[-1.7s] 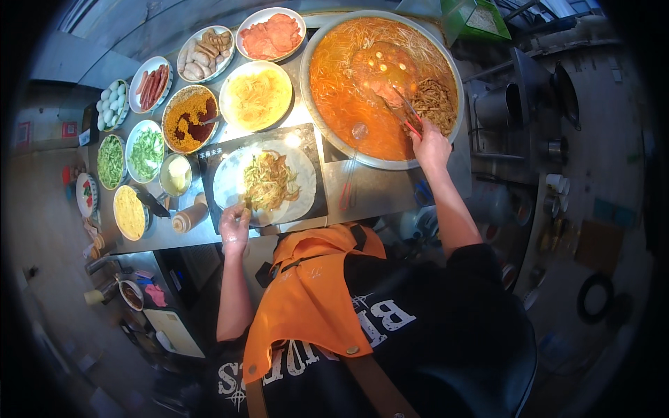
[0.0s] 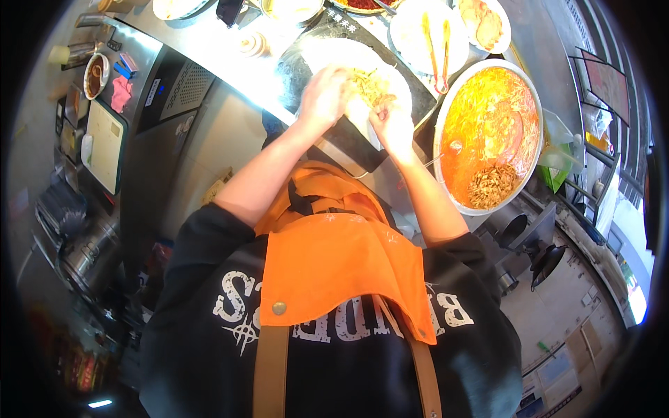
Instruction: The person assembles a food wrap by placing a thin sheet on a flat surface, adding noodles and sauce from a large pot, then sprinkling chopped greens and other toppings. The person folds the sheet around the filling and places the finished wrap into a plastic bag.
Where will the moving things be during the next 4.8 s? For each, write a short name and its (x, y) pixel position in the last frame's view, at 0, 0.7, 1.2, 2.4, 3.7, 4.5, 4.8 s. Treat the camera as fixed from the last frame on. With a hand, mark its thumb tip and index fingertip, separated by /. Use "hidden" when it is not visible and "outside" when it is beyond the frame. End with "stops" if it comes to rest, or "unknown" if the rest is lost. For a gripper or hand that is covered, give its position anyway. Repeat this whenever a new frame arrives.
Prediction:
filled food wrap: (361, 89) (363, 83) (361, 81) (344, 75) (333, 61) (339, 48) (341, 46)
left hand: (352, 87)/(350, 81) (352, 113)/(363, 100) (350, 116)/(355, 102) (353, 116)/(347, 103) (329, 85)/(330, 64) (330, 66)/(336, 51) (271, 107)/(278, 91)
right hand: (374, 111)/(379, 115) (397, 129)/(401, 128) (405, 119)/(404, 123) (357, 89)/(352, 80) (351, 77)/(343, 52) (341, 167)/(341, 162) (389, 222)/(390, 221)

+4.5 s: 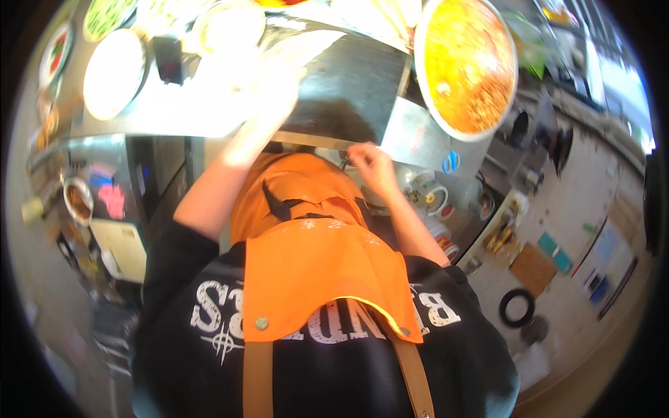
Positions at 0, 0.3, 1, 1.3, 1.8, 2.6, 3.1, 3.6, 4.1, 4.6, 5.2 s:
pink cloth: (112, 200) (112, 200) (112, 200) (112, 200) (116, 193) (378, 208) (434, 151) stops
left hand: (300, 73)/(297, 57) (266, 138)/(265, 121) (261, 199)/(251, 190) (218, 220)/(209, 214) (178, 267)/(170, 265) (187, 210)/(182, 199) (241, 213)/(238, 202) (263, 189)/(263, 181) (258, 162)/(253, 160) (267, 199)/(257, 182) (254, 180)/(266, 179)
right hand: (353, 156)/(351, 151) (412, 178)/(413, 176) (360, 180)/(362, 190) (306, 185)/(307, 180) (118, 188)/(121, 176) (384, 201)/(384, 205) (400, 154)/(408, 148) (423, 145)/(424, 144) (259, 207)/(257, 197) (266, 168)/(268, 159) (264, 164)/(274, 145)

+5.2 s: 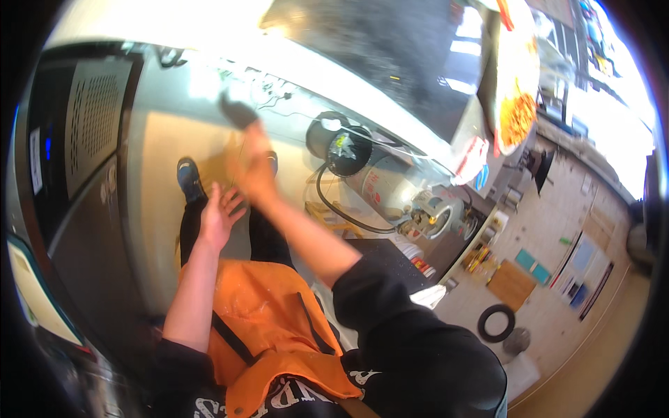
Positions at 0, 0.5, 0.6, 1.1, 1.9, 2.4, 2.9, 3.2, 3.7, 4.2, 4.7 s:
clear plastic bag: hidden hidden (437, 180) (321, 192) (230, 231) (193, 263) (218, 288) (272, 171) (412, 133) (413, 72) (491, 27)
left hand: (213, 184)/(230, 183) (205, 173)/(211, 173) (200, 188)/(204, 189) (274, 196)/(270, 193) (222, 219)/(225, 211) (168, 209)/(203, 222) (227, 248)/(213, 239) (214, 125)/(203, 143) (327, 93)/(331, 73) (363, 46)/(366, 40) outside
right hand: (234, 157)/(253, 129) (412, 178)/(414, 186) (429, 179)/(432, 186) (302, 225)/(302, 224) (247, 278)/(253, 263) (222, 301)/(221, 290) (239, 293)/(235, 252) (335, 172)/(343, 171) (455, 86)/(451, 85) (456, 50)/(456, 48) (522, 21)/(514, 19)

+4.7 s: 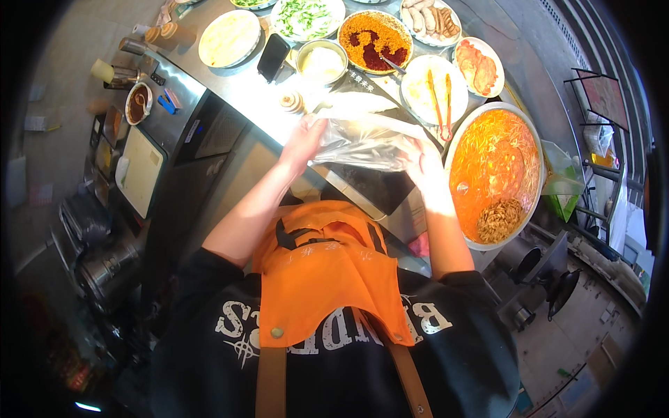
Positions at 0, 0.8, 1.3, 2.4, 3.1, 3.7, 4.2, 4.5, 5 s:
filled food wrap: (358, 103) (358, 103) (363, 94) (198, 144) (137, 198) (150, 184) (136, 182) (141, 178) (129, 176)
clear plastic bag: (364, 143) (366, 132) (363, 118) (216, 124) (150, 190) (146, 175) (147, 177) (149, 176) (139, 175)
left hand: (323, 117)/(332, 118) (351, 159)/(342, 143) (363, 116)/(367, 88) (191, 147)/(217, 127) (133, 198)/(144, 182) (156, 191)/(163, 179) (138, 193)/(146, 176) (151, 180)/(156, 171) (144, 170)/(142, 169)
right hand: (415, 132)/(408, 132) (397, 139)/(398, 131) (378, 115)/(373, 92) (249, 101)/(262, 81) (134, 179)/(115, 162) (132, 146)/(129, 137) (150, 161)/(156, 154) (143, 170)/(148, 165) (135, 166)/(140, 164)

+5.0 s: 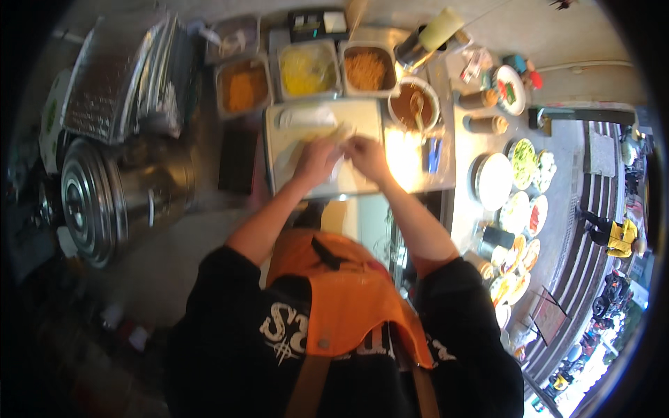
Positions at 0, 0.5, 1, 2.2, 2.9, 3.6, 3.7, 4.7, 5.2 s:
left hand: (337, 157)/(334, 151) (337, 152)/(338, 145) (334, 153)/(338, 152) (336, 138)/(334, 134) (342, 140)/(343, 141) (338, 144)/(338, 144) (338, 144)/(337, 144) (333, 139)/(337, 136) (325, 139)/(329, 136)
right hand: (343, 147)/(346, 151) (335, 160)/(329, 149) (341, 159)/(343, 160) (339, 146)/(342, 146) (352, 140)/(357, 144) (347, 145)/(350, 146) (346, 146)/(349, 147) (340, 144)/(340, 142) (326, 143)/(328, 139)

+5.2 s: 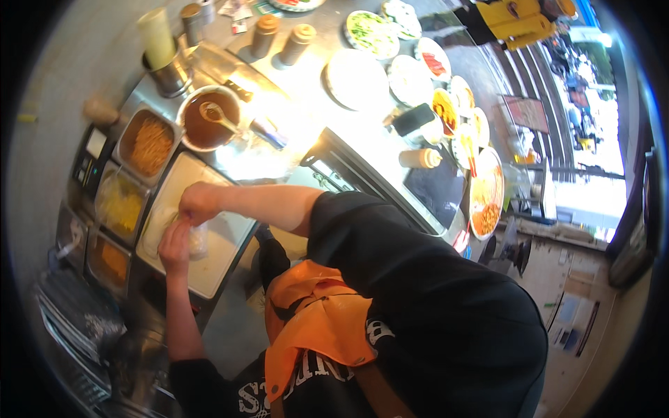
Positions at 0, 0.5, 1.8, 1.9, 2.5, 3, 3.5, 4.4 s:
filled food wrap: (178, 232) (200, 215) hidden hidden hidden hidden hidden hidden
clear plastic bag: (191, 236) (200, 215) hidden hidden hidden hidden hidden hidden
left hand: (186, 227)/(185, 223) (201, 227)/(198, 220) (420, 350)/(422, 350) (416, 355)/(419, 356) (410, 355)/(408, 354) (410, 354)/(409, 353) (413, 355)/(411, 352) (408, 361)/(407, 360)
right hand: (192, 225)/(191, 219) (262, 227)/(260, 215) (402, 366)/(403, 368) (403, 365)/(404, 366) (405, 365)/(404, 364) (411, 365)/(411, 365) (406, 361)/(405, 363) (402, 368)/(406, 366)

